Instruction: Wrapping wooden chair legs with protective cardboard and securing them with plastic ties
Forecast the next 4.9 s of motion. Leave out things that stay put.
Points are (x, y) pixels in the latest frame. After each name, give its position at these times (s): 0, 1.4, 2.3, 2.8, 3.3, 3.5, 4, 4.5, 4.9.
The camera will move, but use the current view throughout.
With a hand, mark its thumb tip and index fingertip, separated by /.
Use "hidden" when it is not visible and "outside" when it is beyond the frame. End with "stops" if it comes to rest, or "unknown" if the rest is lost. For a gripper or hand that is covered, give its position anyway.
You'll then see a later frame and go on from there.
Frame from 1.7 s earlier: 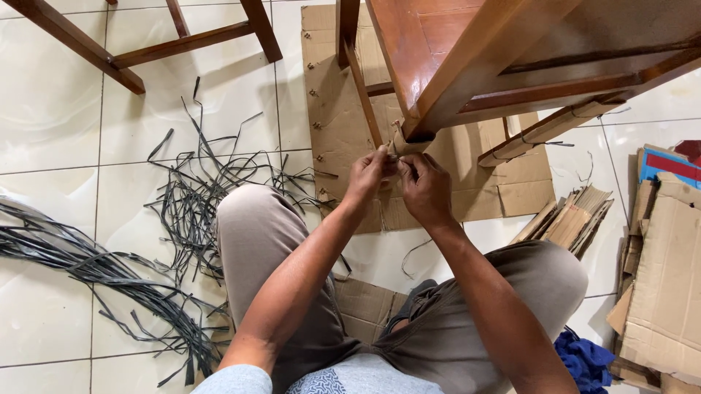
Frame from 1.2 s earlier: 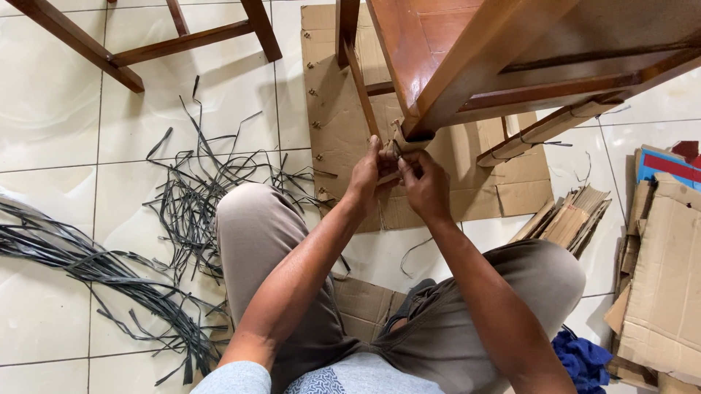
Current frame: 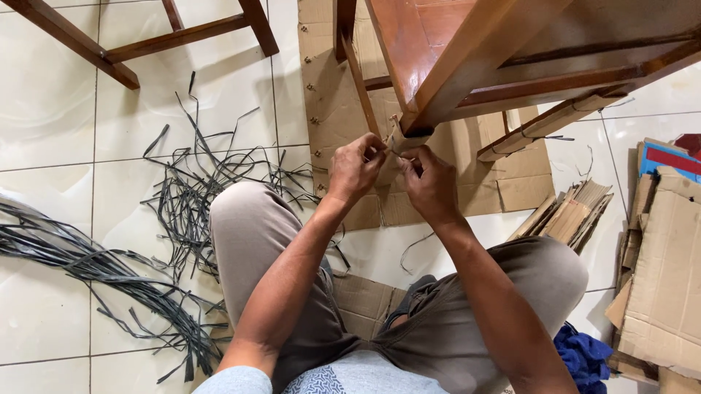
left hand: (386, 155)/(385, 149) (384, 153)/(388, 149) (394, 164)/(396, 164) (395, 168)/(398, 163) (397, 176)/(401, 175) (393, 173)/(397, 170) (392, 172)/(393, 167) (388, 156)/(388, 156) (383, 152)/(387, 158)
right hand: (402, 159)/(404, 157) (414, 165)/(404, 159) (403, 176)/(396, 173) (409, 169)/(409, 171) (396, 159)/(403, 168) (397, 156)/(402, 164) (395, 160)/(392, 159) stops

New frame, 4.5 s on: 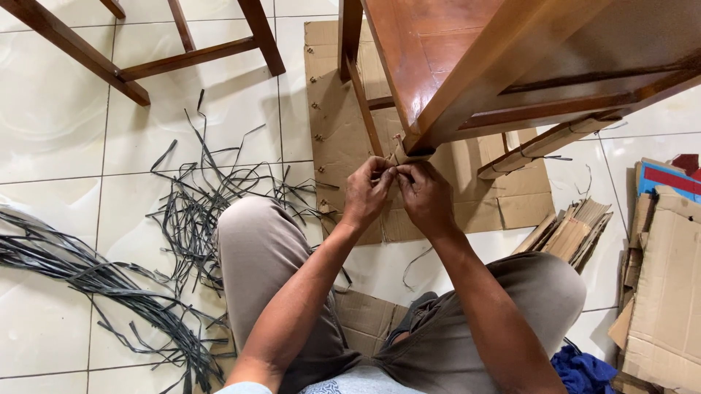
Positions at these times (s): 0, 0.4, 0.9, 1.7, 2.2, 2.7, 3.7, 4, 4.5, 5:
right hand: (399, 175)/(398, 172) (398, 174)/(399, 174) (401, 175)/(401, 174) (400, 178)/(398, 173) (402, 175)/(407, 173) (402, 174)/(402, 171) (400, 177)/(397, 174) (404, 177)/(402, 174) (404, 177)/(407, 178) (405, 183)/(408, 185)

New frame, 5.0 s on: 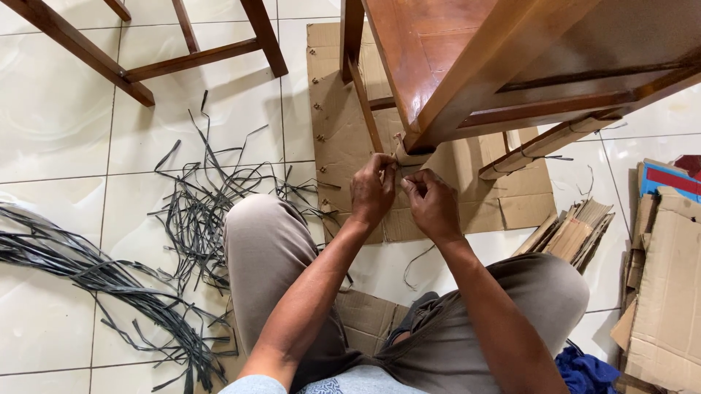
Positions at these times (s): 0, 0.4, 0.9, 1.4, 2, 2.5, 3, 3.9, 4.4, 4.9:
left hand: (391, 165)/(393, 163) (391, 164)/(392, 162) (392, 164)/(392, 162) (395, 172)/(395, 146) (398, 176)/(397, 145) (397, 180)/(398, 144) (396, 177)/(399, 139) (396, 184)/(395, 160) (353, 188)/(357, 162) (287, 215)/(285, 207)
right hand: (405, 181)/(408, 183) (401, 183)/(406, 185) (399, 187)/(401, 191) (413, 173)/(427, 166) (408, 176)/(420, 162) (407, 175)/(418, 161) (417, 175)/(417, 156) (405, 171)/(413, 168) (410, 182)/(413, 172) (405, 176)/(406, 178)

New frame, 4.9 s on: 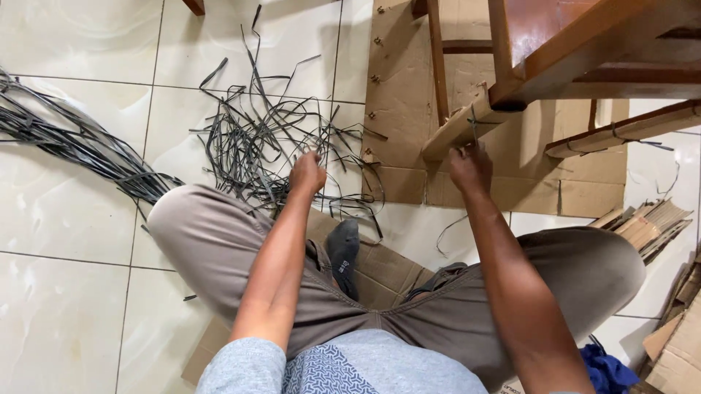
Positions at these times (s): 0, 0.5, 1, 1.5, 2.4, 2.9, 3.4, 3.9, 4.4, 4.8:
black plastic tie: hidden hidden (288, 173) (283, 131) (422, 156) (492, 145) (470, 146) (449, 147) (430, 149) (448, 164)
left hand: (321, 169)/(320, 161) (320, 182)/(321, 176) (285, 173)/(285, 173) (283, 126)/(281, 125) (395, 139)/(392, 135) (429, 122)/(437, 117) (435, 109)/(442, 118) (421, 139)/(448, 126) (411, 149)/(412, 146) (424, 164)/(421, 162)
right hand: (458, 147)/(458, 148) (398, 180)/(396, 178) (387, 184)/(386, 182) (386, 180)/(386, 176) (427, 156)/(428, 166) (492, 154)/(490, 153) (457, 136)/(453, 141) (461, 140)/(453, 144) (459, 152)/(454, 155) (454, 171)/(450, 175)

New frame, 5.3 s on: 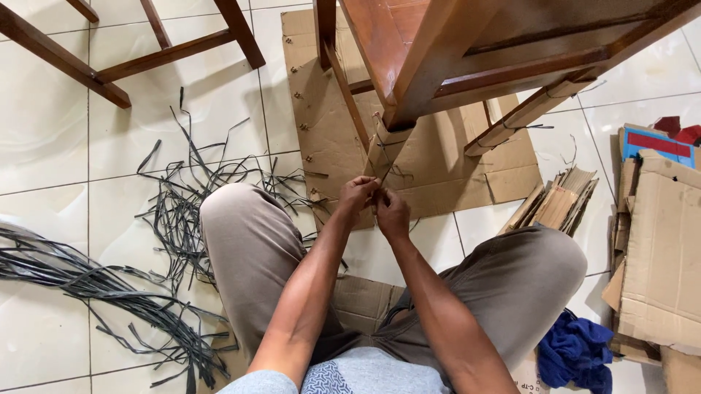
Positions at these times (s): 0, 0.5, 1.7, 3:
right hand: (377, 194)/(372, 199) (388, 186)/(389, 182) (381, 182)/(374, 174) (380, 178)/(380, 176)

